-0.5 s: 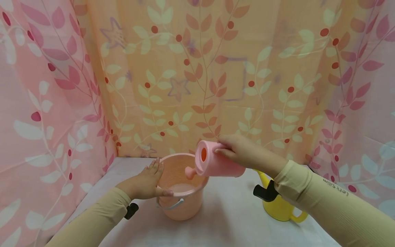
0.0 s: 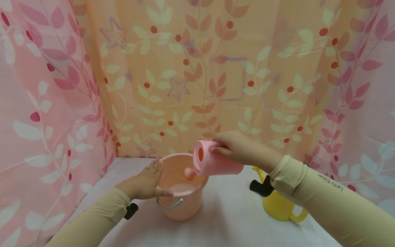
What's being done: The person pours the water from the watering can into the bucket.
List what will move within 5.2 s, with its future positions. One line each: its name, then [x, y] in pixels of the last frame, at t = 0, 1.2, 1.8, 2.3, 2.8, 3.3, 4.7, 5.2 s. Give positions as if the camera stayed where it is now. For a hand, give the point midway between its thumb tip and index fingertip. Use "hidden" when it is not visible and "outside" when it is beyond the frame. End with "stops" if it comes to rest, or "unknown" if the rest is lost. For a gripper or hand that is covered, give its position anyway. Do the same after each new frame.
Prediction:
right hand: [214, 152] [212, 150] [207, 147] [212, 151] [213, 152] [212, 152] [209, 152] [208, 154]

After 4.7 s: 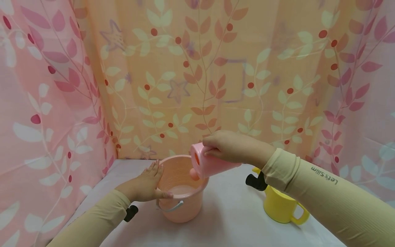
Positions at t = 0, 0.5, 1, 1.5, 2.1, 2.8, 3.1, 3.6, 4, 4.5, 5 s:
pink watering can: [214, 161] [214, 162] [214, 162] [215, 161] [216, 160] [221, 157] [226, 156] [231, 158] [233, 160] [235, 165] [243, 169]
right hand: [209, 154] [208, 155] [208, 156] [208, 155] [211, 153] [218, 152] [226, 151] [232, 151] [236, 152] [243, 154] [257, 158]

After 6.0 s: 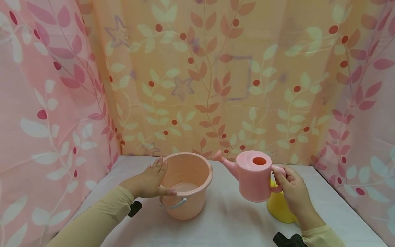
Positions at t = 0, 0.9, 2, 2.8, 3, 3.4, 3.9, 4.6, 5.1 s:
pink watering can: [254, 176] [246, 189] [241, 193] stops
right hand: [273, 172] [263, 189] [258, 194] [256, 202] [256, 203] [256, 200] [266, 192] [297, 187] [315, 195]

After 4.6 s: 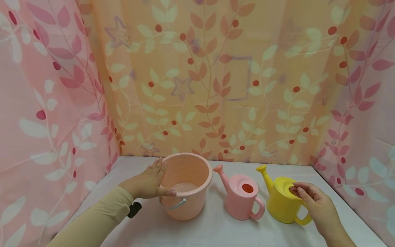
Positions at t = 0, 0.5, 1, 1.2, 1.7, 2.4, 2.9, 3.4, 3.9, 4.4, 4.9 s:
yellow watering can: [285, 200] [285, 200] [285, 200] [285, 200] [286, 199] [286, 200] [285, 198] [285, 192] [286, 179] [286, 166] [272, 158]
right hand: [296, 188] [315, 195] [312, 203] [306, 206] [303, 208] [302, 209] [303, 206] [304, 199] [309, 185] [312, 170] [297, 158]

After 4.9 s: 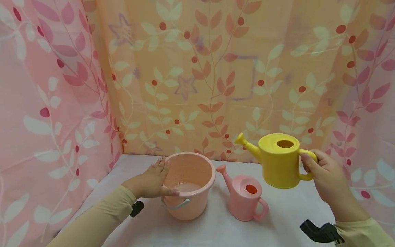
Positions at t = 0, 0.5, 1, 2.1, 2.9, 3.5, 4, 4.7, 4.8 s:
yellow watering can: [280, 161] [262, 156] [248, 155] [235, 157] [234, 160] stops
right hand: [303, 160] [282, 151] [263, 146] [246, 148] [244, 151] [243, 150] [242, 150] stops

